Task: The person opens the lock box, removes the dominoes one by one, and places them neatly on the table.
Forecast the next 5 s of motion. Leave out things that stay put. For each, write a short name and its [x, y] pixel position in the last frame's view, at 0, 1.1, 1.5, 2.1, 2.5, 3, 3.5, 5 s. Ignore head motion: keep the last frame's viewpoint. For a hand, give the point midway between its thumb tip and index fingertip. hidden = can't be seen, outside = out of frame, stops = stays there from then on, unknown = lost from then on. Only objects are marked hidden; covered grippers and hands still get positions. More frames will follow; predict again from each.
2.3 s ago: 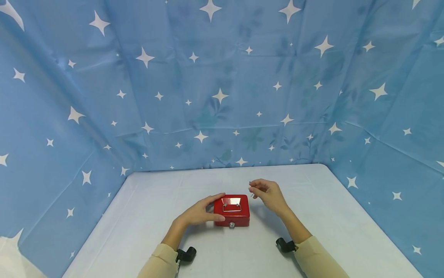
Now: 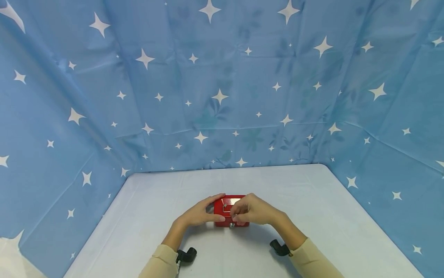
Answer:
small silver keys on a ring: [234, 219] [233, 228] [233, 228] [234, 232] stops
right hand: [236, 220] [236, 231] [237, 234] [237, 237] [237, 237] [236, 238] stops

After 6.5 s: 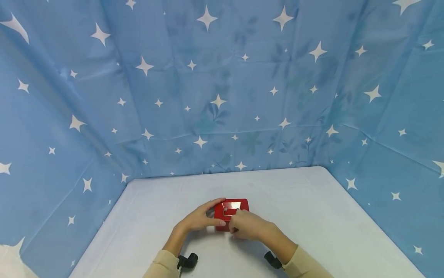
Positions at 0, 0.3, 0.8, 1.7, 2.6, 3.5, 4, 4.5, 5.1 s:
right hand: [234, 240] [234, 240] [237, 240] [237, 239] [236, 211] [242, 217] [245, 222] stops

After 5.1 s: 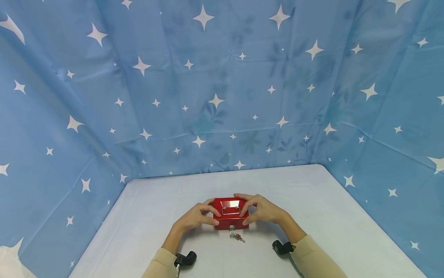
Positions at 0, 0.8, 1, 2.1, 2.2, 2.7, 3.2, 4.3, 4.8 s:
left hand: [222, 220] [222, 218] [222, 218] [224, 221] [224, 220] [221, 215] [220, 209] [218, 195] [217, 191]
right hand: [245, 221] [244, 218] [244, 218] [244, 218] [244, 217] [243, 210] [243, 204] [244, 194] [245, 191]

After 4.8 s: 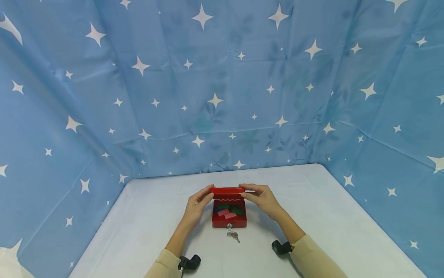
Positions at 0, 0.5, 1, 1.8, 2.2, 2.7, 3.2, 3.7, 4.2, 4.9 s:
left hand: [216, 191] [215, 185] [214, 183] [215, 183] [216, 183] [217, 183] [216, 188] [213, 201] [219, 209] [220, 211]
right hand: [244, 191] [245, 186] [246, 185] [247, 183] [245, 184] [245, 184] [248, 181] [244, 183] [240, 188] [236, 201]

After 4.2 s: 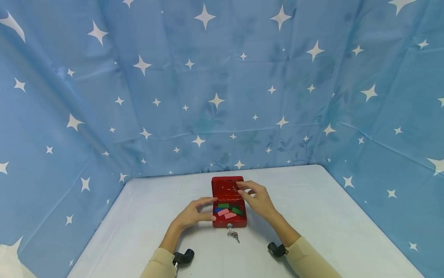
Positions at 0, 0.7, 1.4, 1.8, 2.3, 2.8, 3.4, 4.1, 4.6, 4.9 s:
green domino: [237, 211] [237, 211] [237, 211] [237, 211] [236, 211] [235, 211] [234, 212] [233, 204] [236, 199] [238, 197]
right hand: [241, 188] [236, 201] [236, 210] [236, 212] [237, 214] [235, 216] [235, 216] [234, 206] [237, 202] [239, 200]

